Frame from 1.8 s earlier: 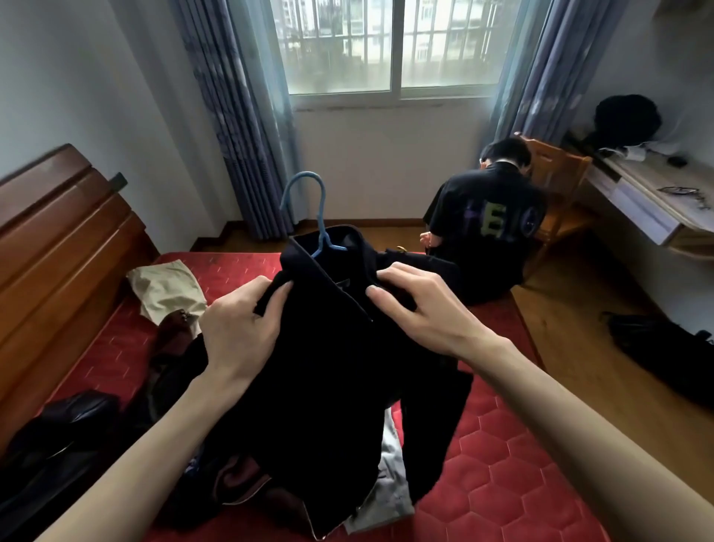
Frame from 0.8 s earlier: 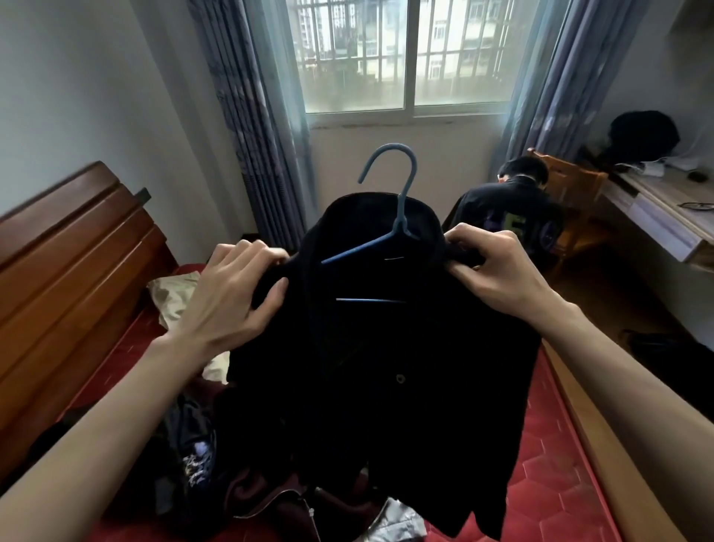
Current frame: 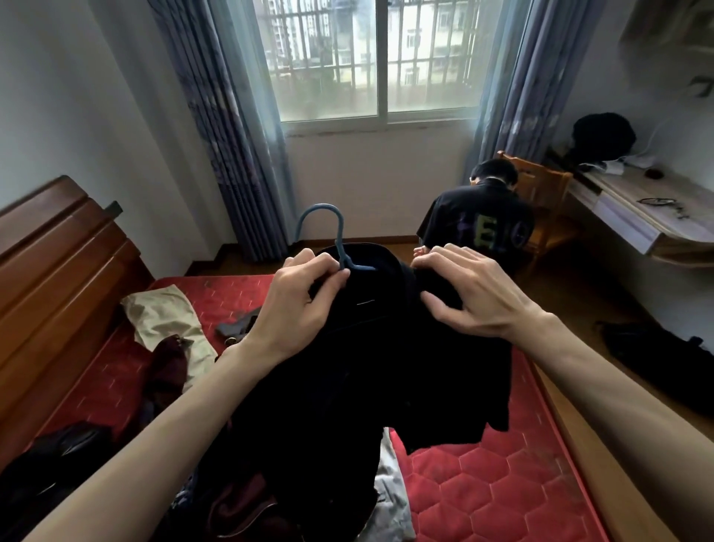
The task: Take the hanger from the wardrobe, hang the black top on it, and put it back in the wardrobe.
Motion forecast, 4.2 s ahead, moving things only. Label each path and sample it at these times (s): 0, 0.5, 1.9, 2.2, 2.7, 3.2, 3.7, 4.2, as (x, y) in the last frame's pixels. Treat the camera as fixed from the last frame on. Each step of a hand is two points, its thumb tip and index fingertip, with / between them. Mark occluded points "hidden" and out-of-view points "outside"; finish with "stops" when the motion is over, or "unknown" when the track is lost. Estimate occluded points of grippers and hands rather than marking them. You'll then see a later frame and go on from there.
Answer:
black collared coat: (351, 380) (353, 378) (408, 428) (409, 458) outside hidden hidden hidden
blue wire hanger: (345, 263) (358, 256) (431, 284) (471, 311) outside hidden hidden hidden
left hand: (343, 273)/(340, 286) (372, 259)/(351, 284) (362, 311)/(346, 316) (393, 333)/(370, 329) (687, 449)/(617, 412) unknown
right hand: (420, 292)/(417, 265) (396, 275)/(404, 264) (477, 330)/(487, 293) (519, 355)/(528, 339) outside unknown

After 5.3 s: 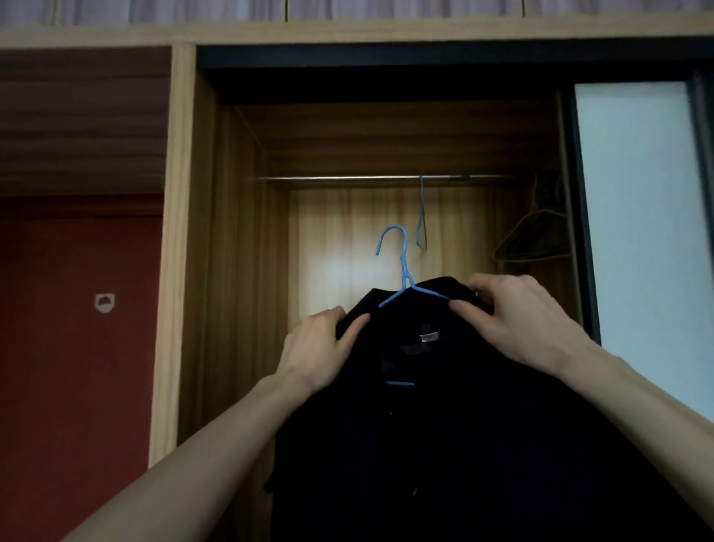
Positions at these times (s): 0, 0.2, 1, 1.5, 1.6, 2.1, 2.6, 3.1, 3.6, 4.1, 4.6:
black collared coat: (430, 430) (424, 390) (378, 309) (382, 290) (383, 292) (377, 307) (345, 311) (344, 324) (334, 307) stops
blue wire hanger: (407, 285) (388, 259) (353, 195) (364, 187) (364, 190) (354, 203) (346, 184) (348, 182) (350, 192) stops
blue wire hanger: (422, 227) (422, 227) (422, 227) (422, 227) (422, 227) (422, 227) (422, 227) (422, 227) (421, 227) (419, 246) (428, 319)
left hand: (366, 314)/(341, 338) (355, 284)/(338, 301) (322, 223)/(328, 226) (343, 217)/(341, 203) (346, 225)/(340, 207) (340, 232)/(337, 214) (345, 207)/(347, 195) (377, 213)/(363, 217) (407, 236)/(395, 228) (403, 226)/(399, 219) (443, 288)/(443, 307)
right hand: (450, 301)/(453, 298) (422, 269)/(430, 271) (360, 202)/(361, 195) (374, 194)/(374, 190) (372, 197)/(375, 191) (353, 214)/(361, 208) (362, 213)/(371, 222) (406, 222)/(417, 207) (460, 221)/(458, 223) (469, 238)/(474, 253) (498, 310)/(515, 322)

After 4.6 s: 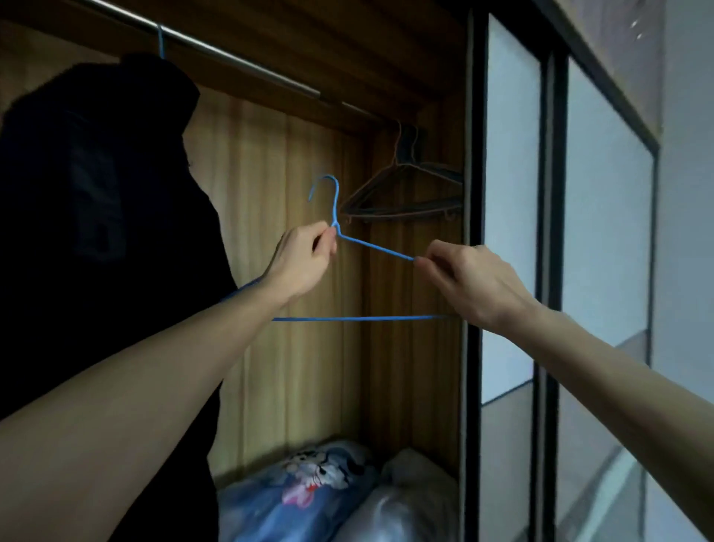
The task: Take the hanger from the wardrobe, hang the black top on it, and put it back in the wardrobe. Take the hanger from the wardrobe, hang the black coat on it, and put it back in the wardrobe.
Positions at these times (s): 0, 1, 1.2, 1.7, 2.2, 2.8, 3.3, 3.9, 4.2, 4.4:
blue wire hanger: (340, 268) outside hidden hidden hidden hidden hidden hidden hidden hidden
left hand: (328, 231)/(328, 256) outside unknown

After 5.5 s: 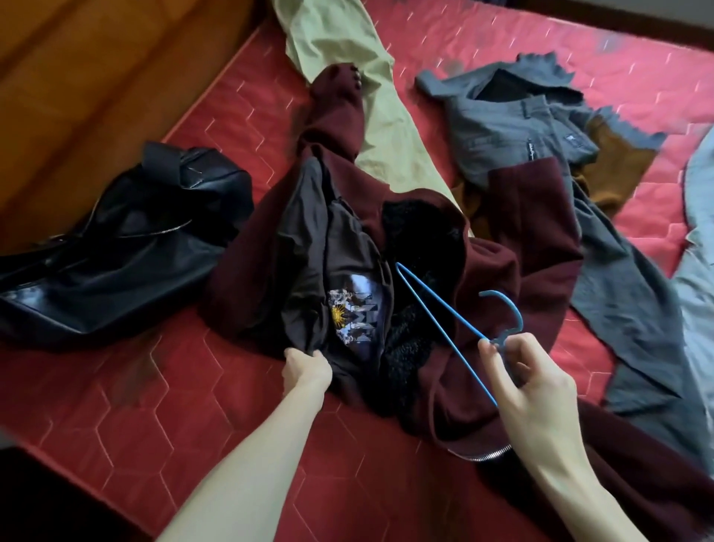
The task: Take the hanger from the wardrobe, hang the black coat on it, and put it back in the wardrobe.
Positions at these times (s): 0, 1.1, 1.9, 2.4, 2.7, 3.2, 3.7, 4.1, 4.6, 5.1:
blue wire hanger: (480, 352) outside hidden hidden hidden hidden hidden hidden hidden hidden
maroon jacket with black lining: (390, 291) (424, 357) (482, 220) (556, 59) (554, 144) (562, 204) (668, 436) (664, 361) (550, 402) (564, 392)
right hand: (480, 347)/(497, 369) (372, 242)/(335, 172) unknown

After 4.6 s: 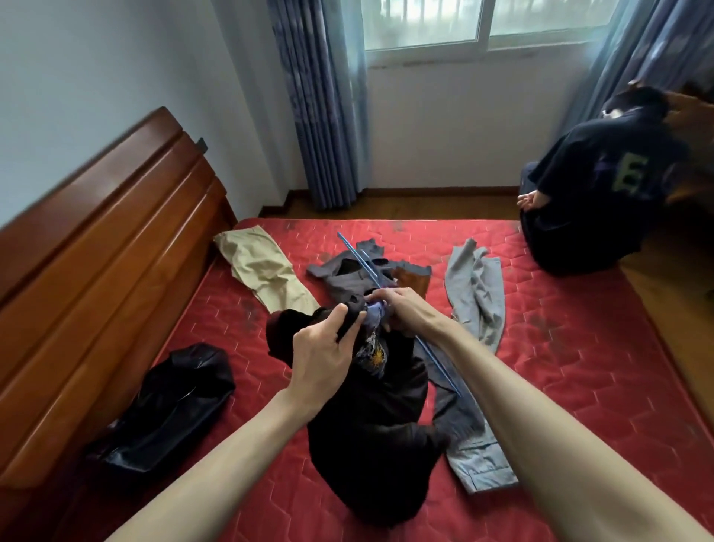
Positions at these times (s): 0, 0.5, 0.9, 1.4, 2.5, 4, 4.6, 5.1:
blue wire hanger: (385, 293) (401, 311) (429, 314) (454, 313) (419, 310) (456, 244) (445, 298) (510, 303)
maroon jacket with black lining: (368, 408) (364, 404) (380, 400) (406, 418) (367, 418) (384, 352) (355, 361) (356, 366)
left hand: (355, 309)/(346, 320) (333, 350)/(335, 382) (360, 308)/(367, 322) (396, 322)/(397, 355) (359, 253)/(340, 294) (343, 271)/(334, 261) (336, 253)/(327, 254) (320, 254)/(315, 255)
right hand: (373, 294)/(365, 307) (372, 310)/(375, 299) (399, 316)/(400, 307) (422, 315)/(427, 306) (391, 331)/(384, 309) (431, 235)/(456, 236) (430, 276)/(467, 305) (484, 258)/(494, 291)

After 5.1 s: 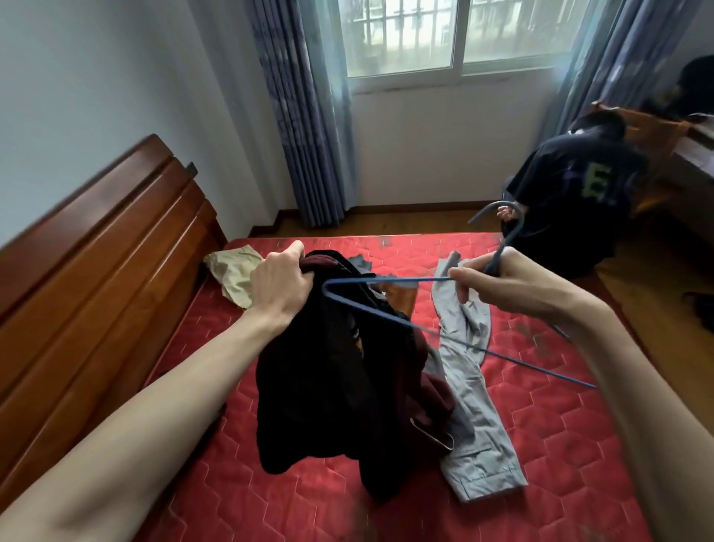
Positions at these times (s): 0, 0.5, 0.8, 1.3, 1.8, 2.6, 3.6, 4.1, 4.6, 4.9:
blue wire hanger: (474, 307) (389, 329) (380, 343) (397, 326) (358, 318) (271, 295) (253, 253) (275, 252) (286, 253) (300, 255)
maroon jacket with black lining: (340, 374) (340, 386) (349, 393) (347, 371) (324, 411) (298, 380) (276, 336) (257, 348) (281, 350) (301, 343)
left hand: (303, 269)/(299, 270) (334, 288)/(328, 285) (342, 325)/(335, 310) (358, 297)/(350, 277) (327, 307)/(303, 303) (237, 283)/(222, 281) (209, 246)/(195, 238) (220, 243)/(197, 244) (192, 258)/(186, 238) (207, 269)/(207, 260)
right hand: (449, 267)/(460, 297) (374, 290)/(379, 318) (364, 298)/(368, 327) (379, 278)/(385, 311) (419, 293)/(411, 323) (383, 327)/(372, 313) (349, 235)/(368, 226) (342, 270)/(353, 242) (344, 244)/(354, 235) (356, 241)/(368, 230)

